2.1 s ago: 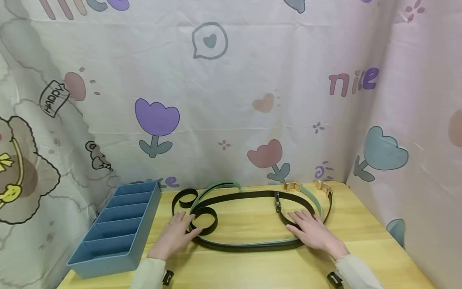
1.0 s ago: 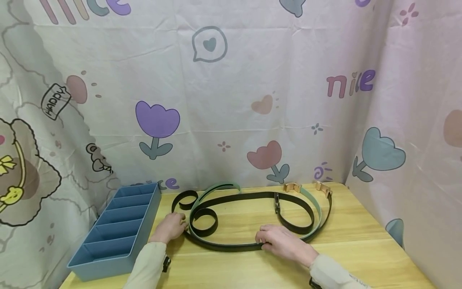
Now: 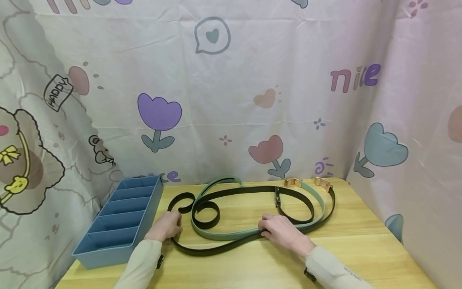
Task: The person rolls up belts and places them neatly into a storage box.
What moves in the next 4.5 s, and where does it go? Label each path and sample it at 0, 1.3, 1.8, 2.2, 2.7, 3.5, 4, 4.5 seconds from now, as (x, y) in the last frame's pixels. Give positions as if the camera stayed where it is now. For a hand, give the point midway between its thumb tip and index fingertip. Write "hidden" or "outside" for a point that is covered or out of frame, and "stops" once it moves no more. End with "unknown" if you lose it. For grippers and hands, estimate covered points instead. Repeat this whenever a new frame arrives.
black belt with gold buckle: (245, 240) (247, 253) (250, 249) (245, 249) (253, 253) (249, 251) (281, 241) (274, 239)
left hand: (173, 231) (174, 239) (174, 221) (176, 234) (176, 233) (186, 229) (190, 234) (187, 238)
right hand: (258, 237) (261, 256) (267, 250) (248, 253) (270, 250) (249, 251) (229, 258) (208, 258)

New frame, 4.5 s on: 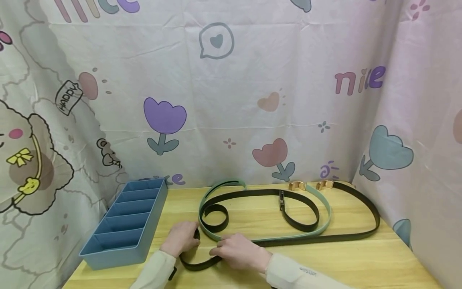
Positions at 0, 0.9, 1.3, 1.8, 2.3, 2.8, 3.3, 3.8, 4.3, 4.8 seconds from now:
left hand: (191, 241) (177, 240) (175, 240) (176, 239) (173, 236) (175, 242) (176, 242) (179, 241) stops
right hand: (211, 260) (192, 260) (185, 255) (182, 259) (186, 255) (187, 252) (189, 246) stops

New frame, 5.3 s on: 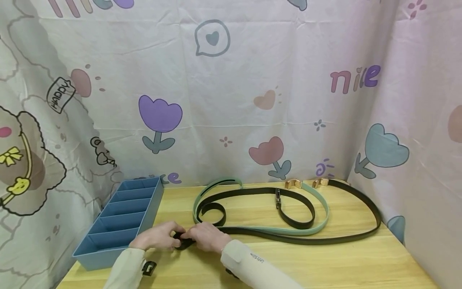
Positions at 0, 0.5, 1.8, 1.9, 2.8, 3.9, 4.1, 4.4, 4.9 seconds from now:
left hand: (178, 245) (178, 248) (186, 252) (188, 253) (191, 254) (197, 256) stops
right hand: (182, 243) (181, 243) (188, 250) (188, 251) (191, 255) (196, 257) (196, 259) (197, 254) (198, 255)

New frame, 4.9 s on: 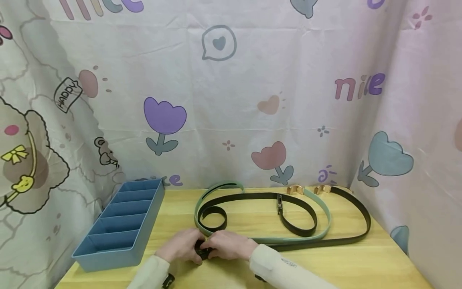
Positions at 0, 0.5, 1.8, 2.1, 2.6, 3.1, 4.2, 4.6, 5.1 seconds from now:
left hand: (198, 260) (203, 259) (209, 258) (206, 261) (212, 260) (212, 261) (219, 260) stops
right hand: (198, 259) (200, 260) (207, 264) (208, 260) (210, 264) (214, 262) (222, 260) (224, 260) (226, 261)

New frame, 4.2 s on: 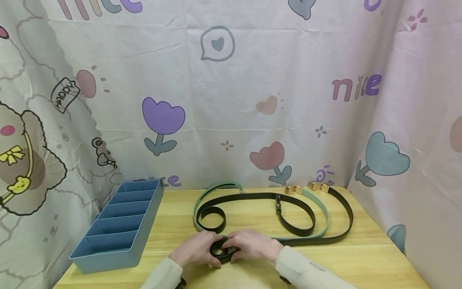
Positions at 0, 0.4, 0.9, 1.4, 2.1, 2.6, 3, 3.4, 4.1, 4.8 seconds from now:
black belt with gold buckle: (287, 242) (288, 243) (287, 242) (288, 242) (291, 242) (290, 241) (287, 244) (289, 245) (231, 252) (233, 251)
left hand: (218, 260) (219, 260) (221, 260) (225, 260) (227, 259) (228, 258) (226, 258) (227, 259) (227, 260) (230, 261)
right hand: (221, 260) (223, 260) (225, 261) (226, 259) (230, 256) (230, 259) (229, 262) (229, 261) (229, 260) (232, 259)

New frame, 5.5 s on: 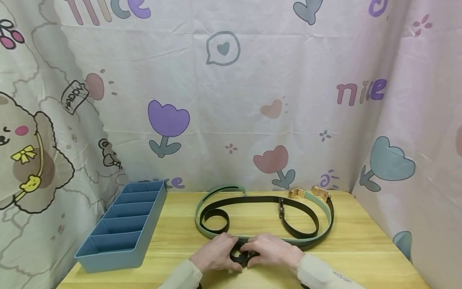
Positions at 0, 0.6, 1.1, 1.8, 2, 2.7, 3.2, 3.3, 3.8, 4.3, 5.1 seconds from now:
black belt with gold buckle: (240, 254) (242, 254) (244, 253) (246, 253) (246, 253) (249, 252) (250, 252) stops
left hand: (236, 263) (239, 262) (241, 260) (242, 260) (242, 260) (245, 260) (247, 260) stops
right hand: (239, 264) (242, 264) (244, 262) (246, 264) (245, 264) (247, 264) (249, 265) (250, 265) stops

